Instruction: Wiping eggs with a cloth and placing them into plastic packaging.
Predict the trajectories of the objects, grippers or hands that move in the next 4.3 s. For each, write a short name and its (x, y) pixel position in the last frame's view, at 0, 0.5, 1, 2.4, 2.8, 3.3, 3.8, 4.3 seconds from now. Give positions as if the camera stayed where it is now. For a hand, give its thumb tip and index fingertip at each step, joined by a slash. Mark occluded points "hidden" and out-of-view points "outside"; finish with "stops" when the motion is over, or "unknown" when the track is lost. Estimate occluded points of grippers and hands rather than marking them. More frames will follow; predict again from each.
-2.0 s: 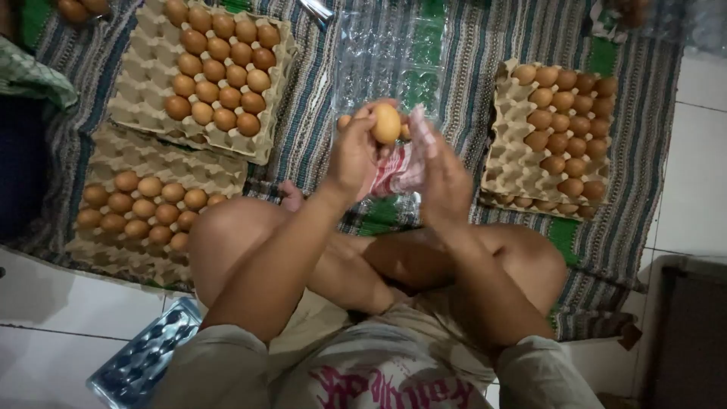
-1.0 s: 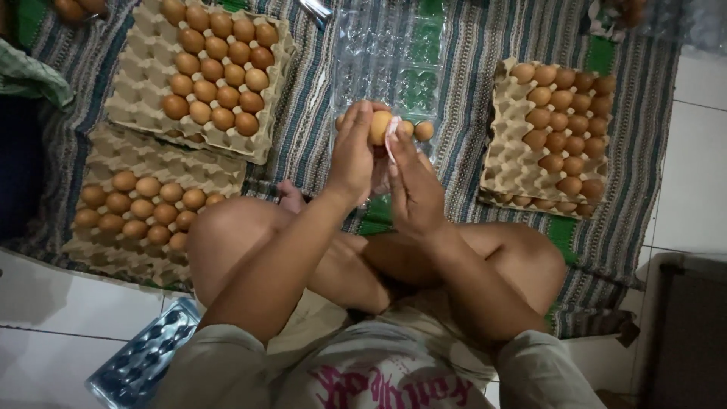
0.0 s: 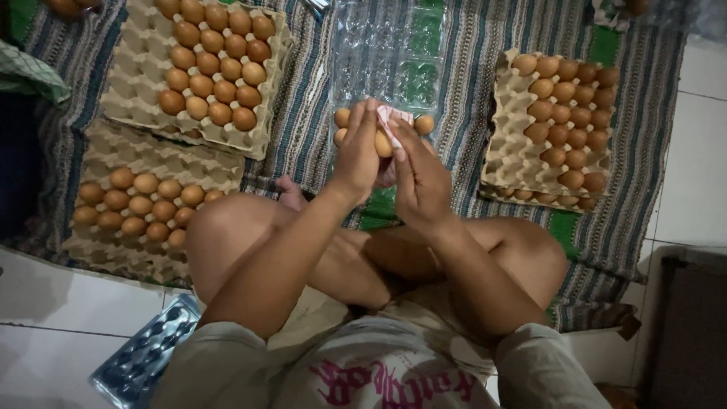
light brown egg: (382, 142) (376, 135) (383, 126) (386, 114) (381, 125) stops
red and white checked cloth: (392, 131) (391, 131) (391, 150) (407, 157) (391, 156) (396, 156) (391, 158) (391, 161)
left hand: (377, 103)/(396, 111) (364, 96)/(383, 122) (375, 98)/(380, 106) (410, 119)/(405, 101) (391, 104)/(403, 94) (381, 107)/(386, 105) (386, 105)/(391, 101) (386, 106)/(394, 103)
right hand: (399, 151)/(391, 122) (393, 152)/(385, 121) (405, 141)/(396, 111) (430, 138)/(417, 121) (405, 157)/(394, 127) (407, 155)/(401, 125) (403, 158)/(397, 129) (409, 153)/(404, 122)

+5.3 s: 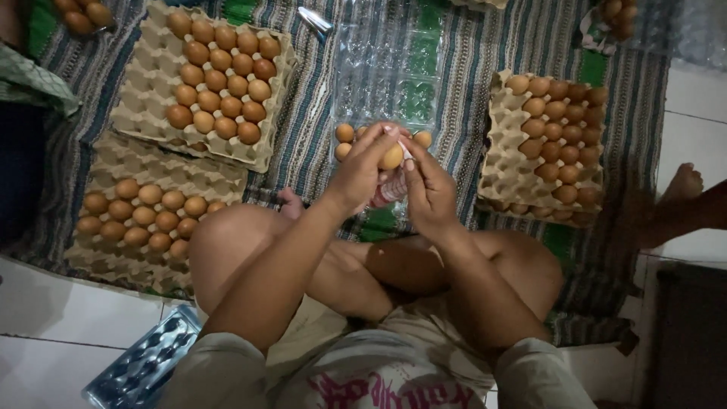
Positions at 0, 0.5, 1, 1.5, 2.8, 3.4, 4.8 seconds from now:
light brown egg: (391, 156) (393, 157) (392, 160) (409, 149) (434, 124) (384, 151) (378, 157)
red and white checked cloth: (392, 184) (393, 186) (394, 189) (384, 175) (321, 167) (333, 175) (332, 169)
left hand: (397, 128)/(410, 130) (396, 128)/(406, 130) (393, 131)/(404, 148) (391, 140)/(393, 151) (309, 120)/(308, 122) (329, 124)/(329, 128) (325, 120)/(327, 123)
right hand: (412, 161)/(401, 134) (407, 165)/(405, 138) (383, 174)/(390, 138) (405, 165)/(418, 134) (430, 137)/(436, 114) (380, 158)/(384, 137) (381, 164)/(378, 140)

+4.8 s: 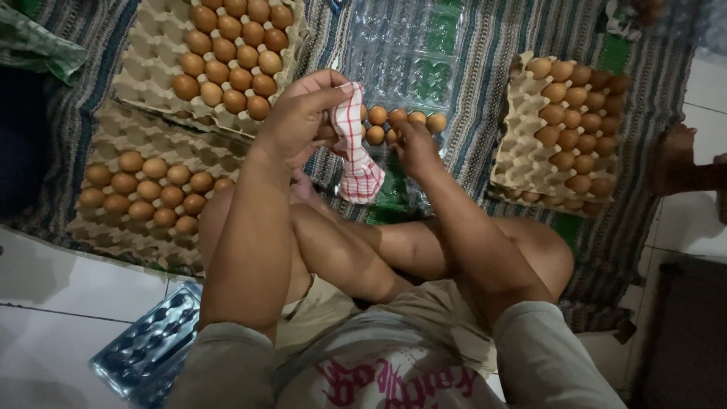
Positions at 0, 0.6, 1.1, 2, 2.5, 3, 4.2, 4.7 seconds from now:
red and white checked cloth: (356, 145) (356, 141) (357, 141) (360, 144) (366, 144) (384, 128) (376, 142) (384, 141)
left hand: (351, 92)/(352, 96) (350, 89)/(350, 93) (350, 89)/(349, 92) (359, 91)/(358, 93) (365, 94)/(363, 92) (363, 105)/(365, 93) (362, 102)/(367, 86) (367, 104)/(369, 86)
right hand: (395, 144)/(393, 119) (391, 145)/(392, 117) (390, 144)/(391, 120) (393, 131)/(399, 110) (415, 115)/(420, 101) (609, 83)/(611, 90) (614, 125)/(612, 136) (621, 143)/(612, 150)

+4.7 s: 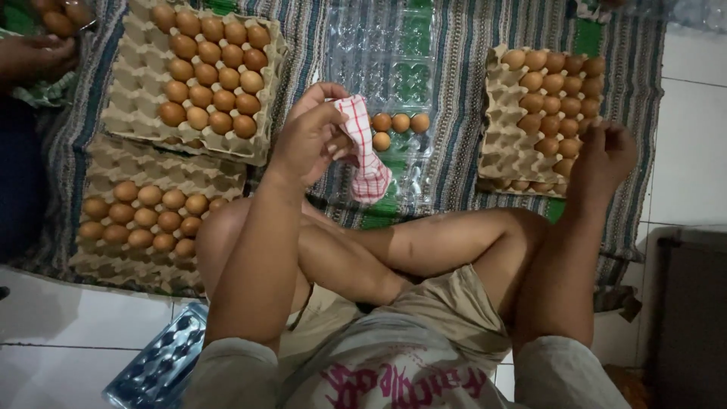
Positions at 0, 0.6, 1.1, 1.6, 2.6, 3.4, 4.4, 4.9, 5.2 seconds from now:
red and white checked cloth: (363, 150) (364, 141) (377, 119) (358, 112) (379, 125) (393, 156) (389, 158) (414, 159) (400, 149)
brown egg: (548, 147) (548, 147) (548, 147) (550, 146) (528, 126) (381, 132) (371, 132) (359, 118) (380, 122)
left hand: (343, 116)/(343, 99) (339, 115)/(335, 97) (359, 108)/(338, 85) (340, 96)/(324, 84) (362, 123)/(376, 112) (385, 97)/(385, 133) (377, 102)/(380, 126) (356, 91)/(369, 112) (366, 105)/(388, 100)
right hand: (596, 126)/(589, 134) (606, 127)/(602, 135) (561, 157)/(572, 149) (548, 146)/(561, 132) (535, 134)/(540, 150) (377, 150)/(390, 123) (389, 156)/(390, 121) (436, 123)/(428, 106) (421, 136)/(405, 116)

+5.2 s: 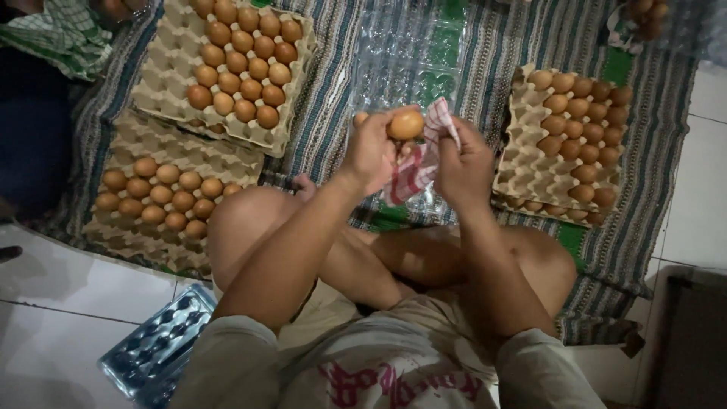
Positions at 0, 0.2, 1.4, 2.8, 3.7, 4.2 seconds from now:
red and white checked cloth: (423, 153) (411, 164) (410, 160) (428, 133) (428, 135) (423, 122)
left hand: (394, 107)/(416, 104) (403, 115)/(422, 104) (409, 114)/(418, 99) (403, 108)/(421, 96) (410, 108)/(425, 98) (414, 112)/(422, 117)
right hand: (445, 143)/(432, 122) (424, 139)/(418, 110) (419, 142)/(423, 109) (435, 137)/(433, 104) (433, 137)/(425, 108) (423, 143)/(412, 123)

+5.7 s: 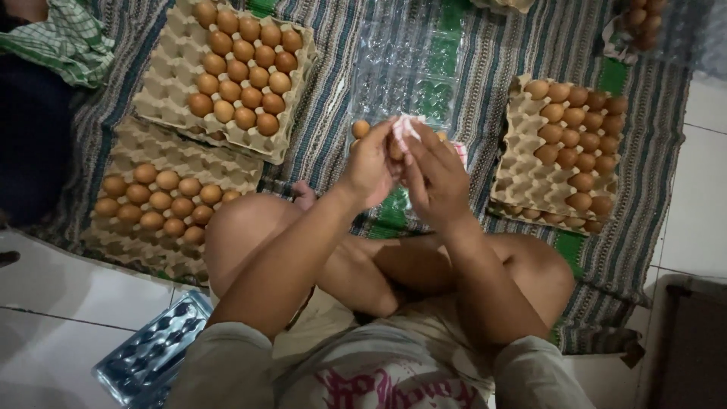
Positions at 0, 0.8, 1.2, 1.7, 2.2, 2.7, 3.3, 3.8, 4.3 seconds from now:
red and white checked cloth: (409, 134) (404, 136) (419, 143) (414, 134) (417, 173) (407, 167) (407, 164) (405, 159) (402, 137)
brown egg: (395, 148) (393, 149) (398, 146) (403, 141) (409, 136) (398, 129) (398, 128) (393, 132) (395, 121)
left hand: (394, 114)/(405, 135) (401, 120)/(408, 126) (382, 108)/(414, 113) (394, 121)/(409, 101) (401, 121)/(411, 121) (385, 109)/(403, 112) (384, 110)/(400, 116) (384, 110)/(395, 122) (388, 114)/(407, 110)
right hand: (408, 154)/(401, 134) (406, 159)/(399, 136) (389, 166)/(384, 143) (400, 156)/(397, 132) (432, 142)/(425, 129) (418, 149)/(414, 126) (415, 153)/(413, 129) (412, 154)/(408, 131) (401, 161)/(395, 140)

